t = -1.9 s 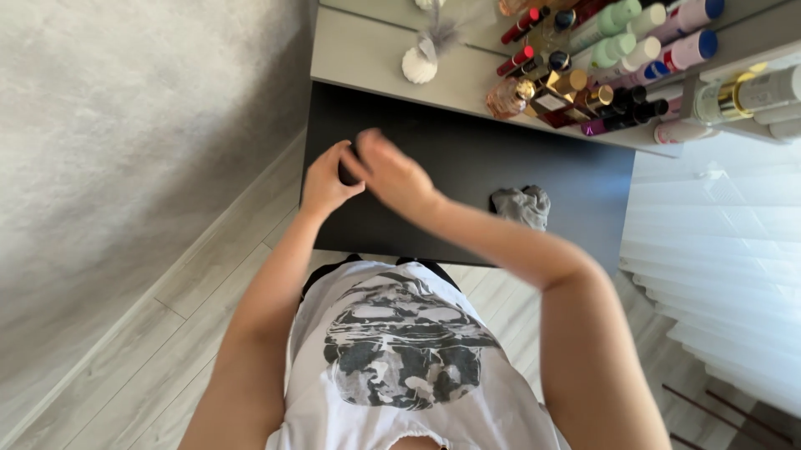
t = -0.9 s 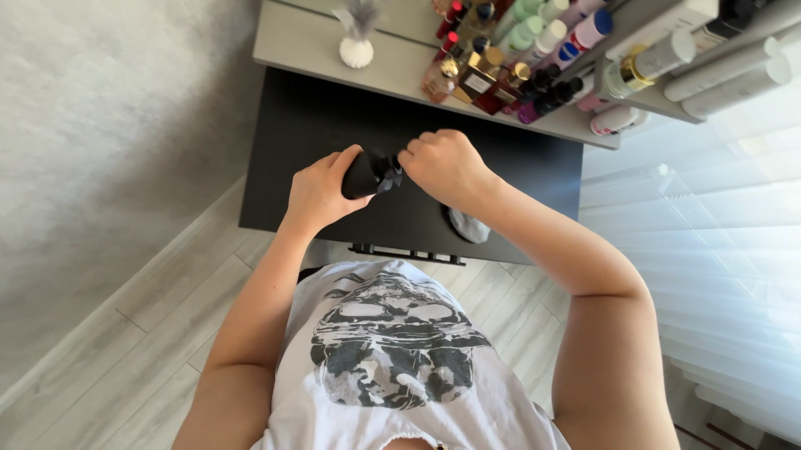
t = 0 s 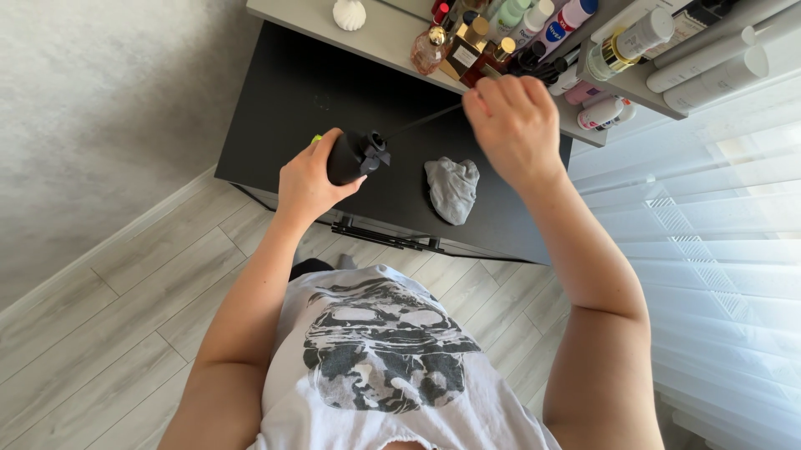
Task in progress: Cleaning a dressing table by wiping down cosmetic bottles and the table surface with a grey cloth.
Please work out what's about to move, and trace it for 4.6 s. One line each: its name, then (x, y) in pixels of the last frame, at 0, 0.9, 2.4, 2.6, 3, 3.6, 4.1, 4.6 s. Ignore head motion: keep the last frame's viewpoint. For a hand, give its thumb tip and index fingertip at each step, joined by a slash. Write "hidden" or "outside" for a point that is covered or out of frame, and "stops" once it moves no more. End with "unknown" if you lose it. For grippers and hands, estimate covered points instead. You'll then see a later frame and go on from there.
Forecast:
black diffuser bottle: (354, 156) (333, 103) (319, 88) (319, 84) (325, 100) (342, 109) (383, 96) (325, 92)
black reed sticks: (432, 117) (405, 23) (336, 43) (337, 39) (367, 63) (403, 82) (447, 86) outside
grey cloth: (452, 189) (452, 189) (435, 161) (442, 125) (374, 114) (381, 120) (392, 133) (375, 138)
left hand: (362, 176)/(341, 133) (348, 128)/(329, 82) (339, 122)/(328, 68) (340, 120)/(328, 63) (339, 142)/(337, 73) (355, 156)/(354, 92) (355, 127)/(352, 98) (315, 117)/(317, 56)
right hand: (478, 106)/(474, 97) (377, 47)/(377, 35) (457, 159)/(457, 158) (473, 136)/(472, 122) (371, 108)/(369, 86) (376, 121)/(375, 96) (305, 108)/(302, 70) (394, 115)/(379, 77)

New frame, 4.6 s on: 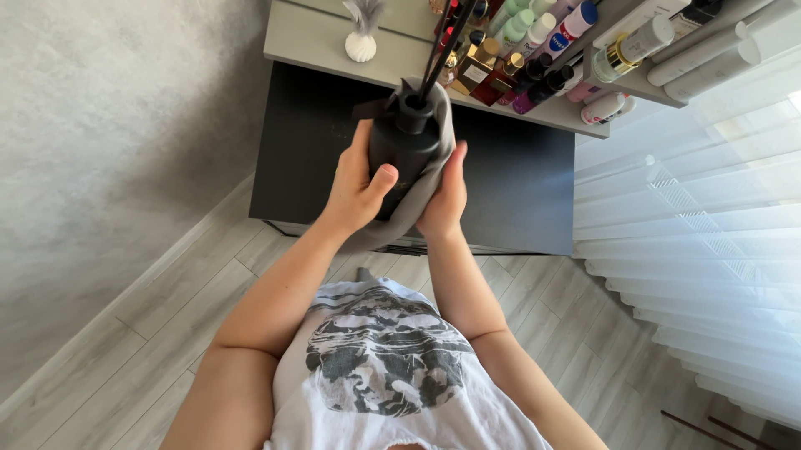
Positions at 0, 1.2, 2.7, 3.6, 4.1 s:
black diffuser bottle: (403, 148) (407, 122) (385, 67) (353, 73) (286, 16)
black reed sticks: (444, 48) (449, 97) (390, 1) (343, 1) outside
grey cloth: (428, 175) (381, 223) hidden (392, 181) (432, 204)
left hand: (399, 172)/(386, 114) (425, 157)/(406, 105) (436, 65)/(428, 84) (362, 40)/(338, 38) (291, 2)/outside
right hand: (458, 157)/(434, 121) (405, 139)/(388, 130) (369, 143)/(369, 118) (393, 164)/(401, 118) (441, 182)/(462, 162)

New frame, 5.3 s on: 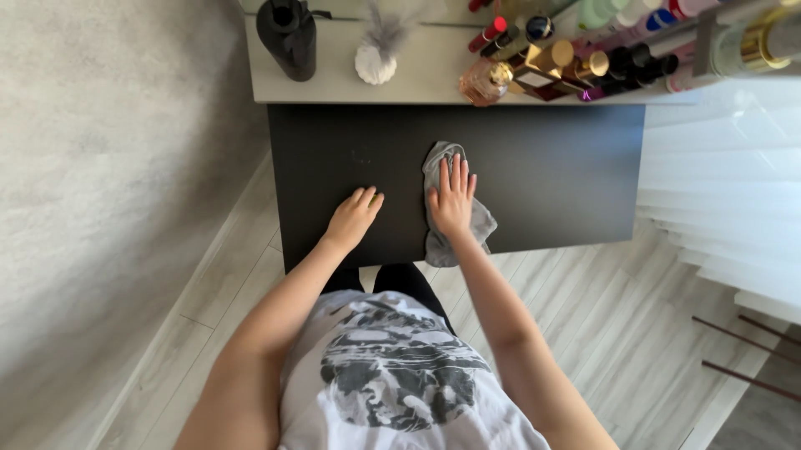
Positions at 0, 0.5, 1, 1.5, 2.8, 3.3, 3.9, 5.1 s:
grey cloth: (453, 210) (428, 220) (353, 196) (574, 202) (559, 155) (454, 148) (351, 196) (354, 153)
small lime-green object: hidden (301, 188) (293, 190) (328, 178) (439, 146) (489, 58) (444, 3) (444, 3)
left hand: (367, 210)/(378, 194) (310, 191)/(304, 179) (299, 193)/(290, 181) (329, 183)/(324, 171) (415, 159)/(410, 144) (457, 80)/(461, 58) (434, 114)/(438, 99) (301, 241)/(304, 233)
right hand: (430, 188)/(441, 158) (391, 219)/(379, 189) (298, 215)/(283, 198) (570, 174)/(596, 164) (553, 96)/(564, 91) (411, 93)/(417, 83) (308, 223)/(287, 211) (313, 158)/(306, 129)

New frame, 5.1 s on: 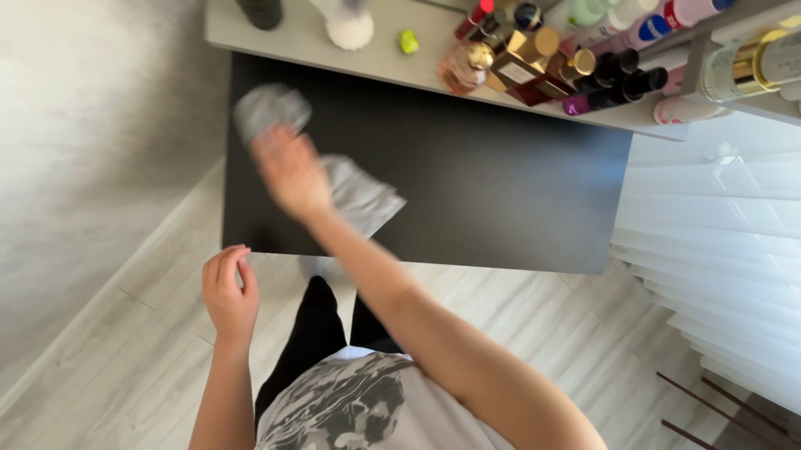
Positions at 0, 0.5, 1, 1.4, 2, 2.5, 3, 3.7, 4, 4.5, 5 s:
grey cloth: (319, 169) (298, 257) (312, 181) (278, 93) (442, 145) (569, 176) (564, 180) (351, 189) (556, 205) (617, 241) (438, 185)
left hand: (241, 259)/(245, 250) (202, 242)/(204, 235) (190, 250)/(192, 241) (198, 250)/(200, 243) (274, 236)/(281, 230) (320, 239)/(328, 237) (300, 256)/(308, 251) (292, 225)/(303, 227) (341, 221)/(352, 222) (379, 230)/(386, 231) (301, 264)/(309, 259)
right hand: (273, 169)/(268, 137) (252, 257)/(265, 255) (279, 214)/(289, 172) (269, 96)/(257, 61) (432, 109)/(441, 94) (591, 133)/(597, 122) (547, 178)/(567, 159) (362, 222)/(349, 197) (543, 219)/(554, 194) (610, 229)/(638, 226) (423, 206)/(432, 183)

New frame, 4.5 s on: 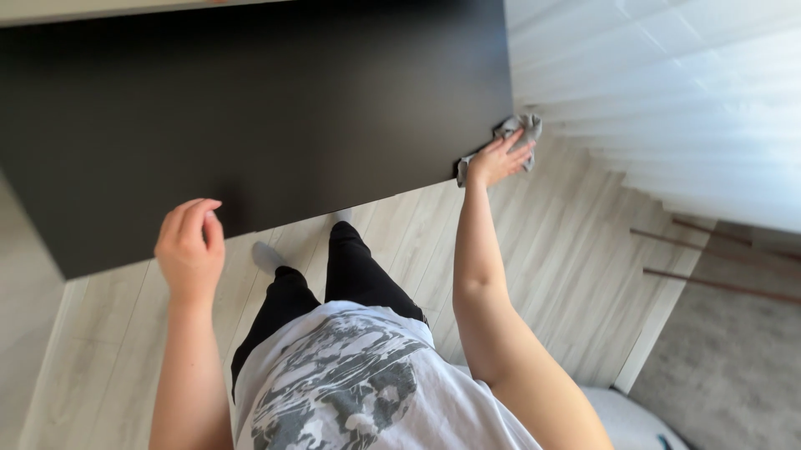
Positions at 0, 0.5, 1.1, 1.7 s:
grey cloth: (507, 143) (292, 142) (56, 281) (176, 251)
left hand: (202, 210)/(212, 209) (133, 271)/(137, 264) (37, 369)/(36, 360) (115, 313)/(116, 305)
right hand: (497, 133)/(521, 122) (287, 169)/(282, 141) (106, 279)/(47, 277) (186, 226)/(173, 230)

